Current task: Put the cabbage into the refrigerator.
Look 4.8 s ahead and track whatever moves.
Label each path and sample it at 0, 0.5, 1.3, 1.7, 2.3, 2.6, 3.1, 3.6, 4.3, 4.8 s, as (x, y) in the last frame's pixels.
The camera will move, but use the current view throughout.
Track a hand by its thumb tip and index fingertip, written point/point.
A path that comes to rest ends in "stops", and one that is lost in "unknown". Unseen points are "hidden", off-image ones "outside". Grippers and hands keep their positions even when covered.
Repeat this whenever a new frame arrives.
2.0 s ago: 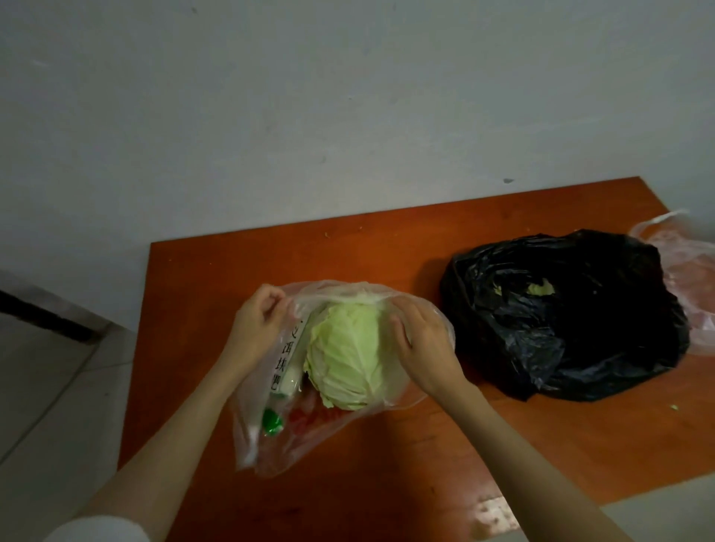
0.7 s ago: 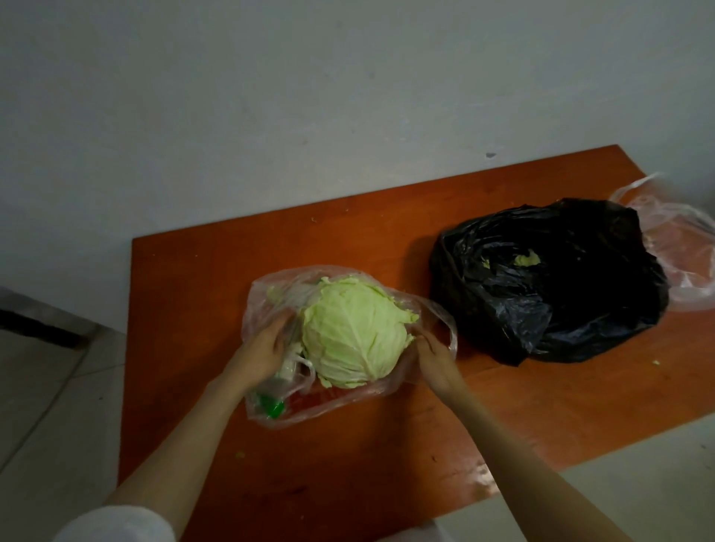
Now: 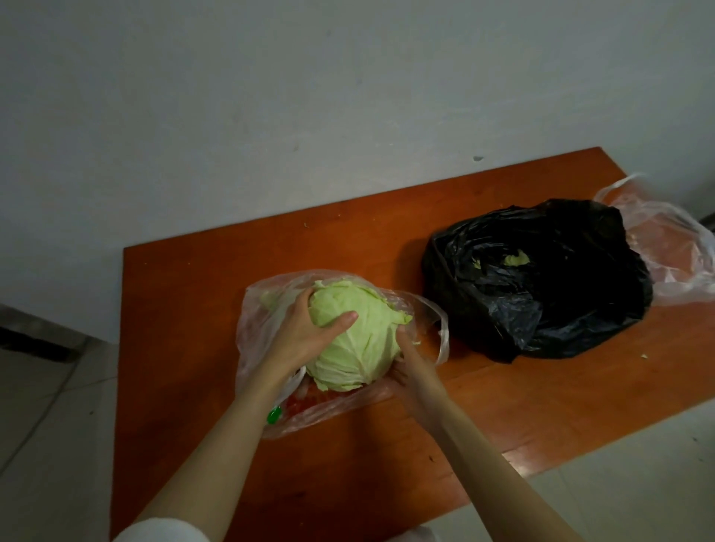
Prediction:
green cabbage: (353, 334) (347, 338) outside hidden hidden hidden hidden hidden hidden hidden
left hand: (359, 313)/(318, 283) (348, 319)/(313, 285) outside/(490, 423) unknown
right hand: (396, 328)/(384, 332) (364, 324)/(365, 324) outside/(617, 519) unknown

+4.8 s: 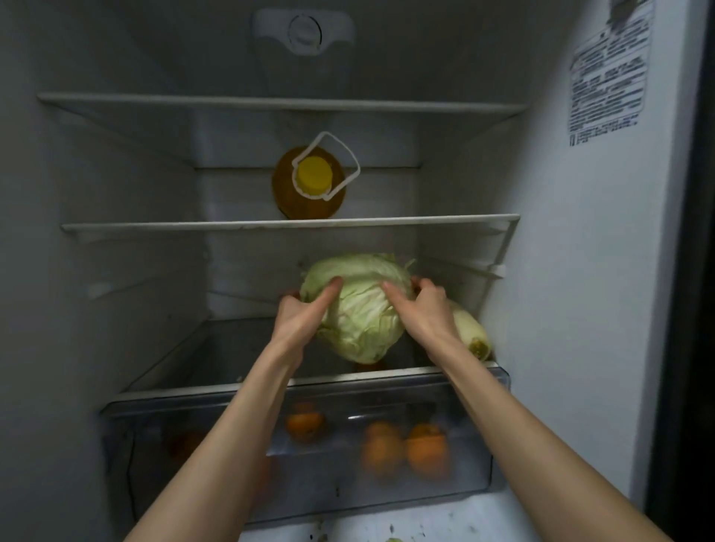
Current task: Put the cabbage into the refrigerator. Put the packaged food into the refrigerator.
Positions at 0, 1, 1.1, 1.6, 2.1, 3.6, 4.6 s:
green cabbage: (359, 307) (374, 303) stops
left hand: (343, 281)/(327, 293) (356, 304)/(311, 273) (355, 319)/(314, 268) outside/(261, 507) unknown
right hand: (380, 282)/(407, 281) (408, 316)/(424, 283) (405, 330)/(422, 284) outside/(452, 477) unknown

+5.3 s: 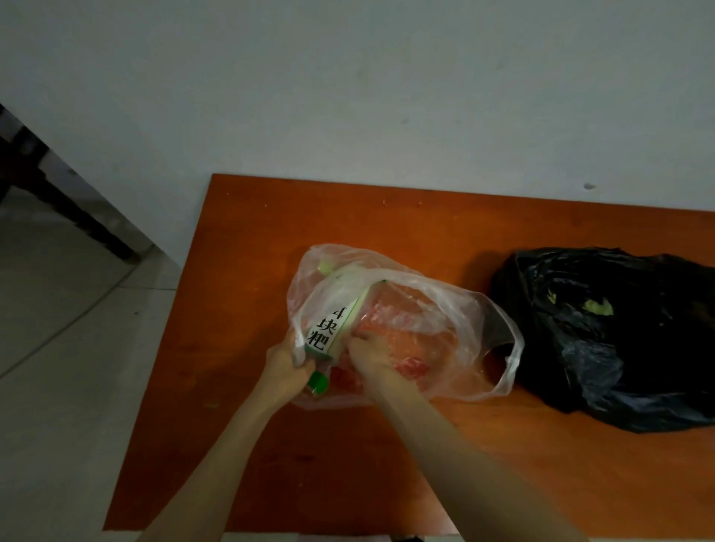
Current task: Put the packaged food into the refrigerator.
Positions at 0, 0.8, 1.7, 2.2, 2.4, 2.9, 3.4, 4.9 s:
green and white food packet: (336, 324) (339, 317) (454, 393) outside outside hidden hidden hidden
clear plastic bag with red print: (397, 330) (397, 327) (428, 432) outside hidden hidden hidden hidden
left hand: (317, 363)/(312, 321) (320, 362)/(320, 326) (392, 392)/(358, 301) outside outside unknown
right hand: (342, 340)/(337, 338) (332, 333)/(344, 336) (485, 399)/(494, 376) unknown

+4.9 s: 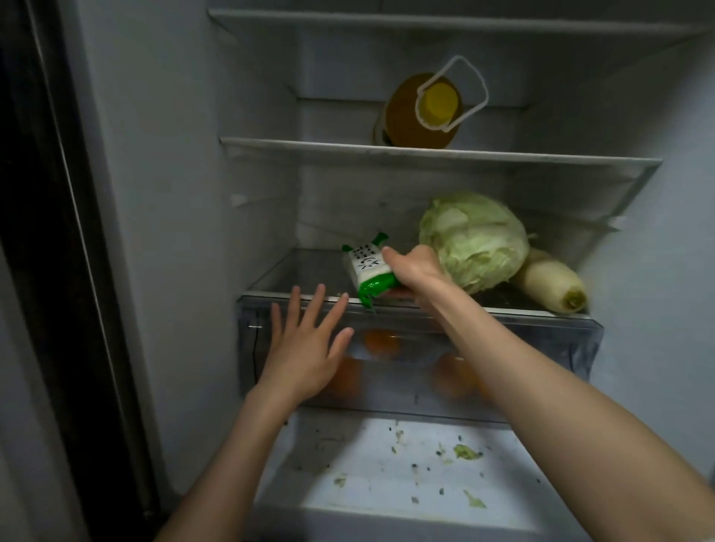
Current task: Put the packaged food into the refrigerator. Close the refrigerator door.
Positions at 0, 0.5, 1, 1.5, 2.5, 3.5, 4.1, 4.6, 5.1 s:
green and white food packet: (370, 269) (368, 271) (368, 271) (370, 285) (370, 285) (370, 285) (370, 285) hidden hidden
left hand: (351, 328)/(344, 287) (348, 324)/(346, 291) (348, 329)/(344, 290) (380, 389)/(366, 322) unknown
right hand: (377, 247)/(389, 267) (362, 279)/(386, 255) (361, 287)/(379, 271) (430, 364)/(454, 298) unknown

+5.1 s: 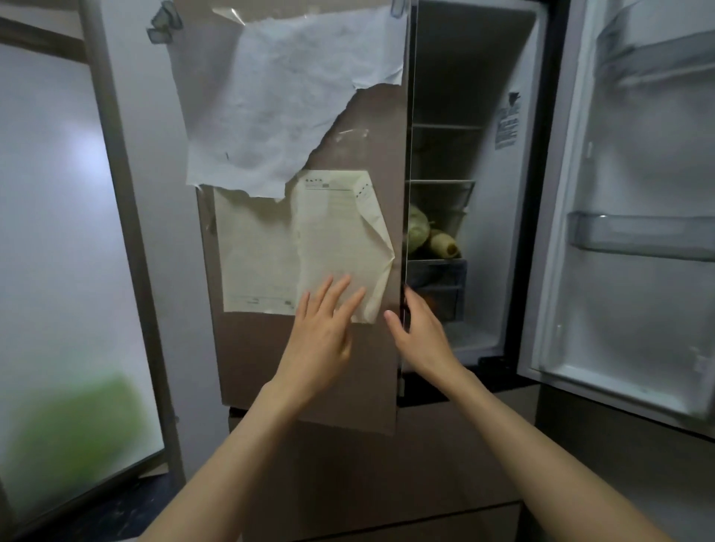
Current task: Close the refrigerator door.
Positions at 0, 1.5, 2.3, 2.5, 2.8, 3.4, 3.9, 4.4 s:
left refrigerator door: (296, 212) (306, 207) (441, 214) stops
right refrigerator door: (631, 212) (631, 212) (631, 212) (631, 212) (639, 187) (632, 201) (515, 212) (501, 190)
left hand: (345, 322)/(361, 283) (342, 313)/(356, 265) (651, 316)/(681, 268) (659, 326)/(708, 265) (643, 325)/(698, 261) (608, 308)/(599, 261) (521, 320)/(516, 269) (402, 300)/(407, 254)
right hand: (383, 309)/(399, 280) (394, 295)/(388, 252) outside outside outside outside (554, 295)/(554, 262) (442, 286)/(437, 238)

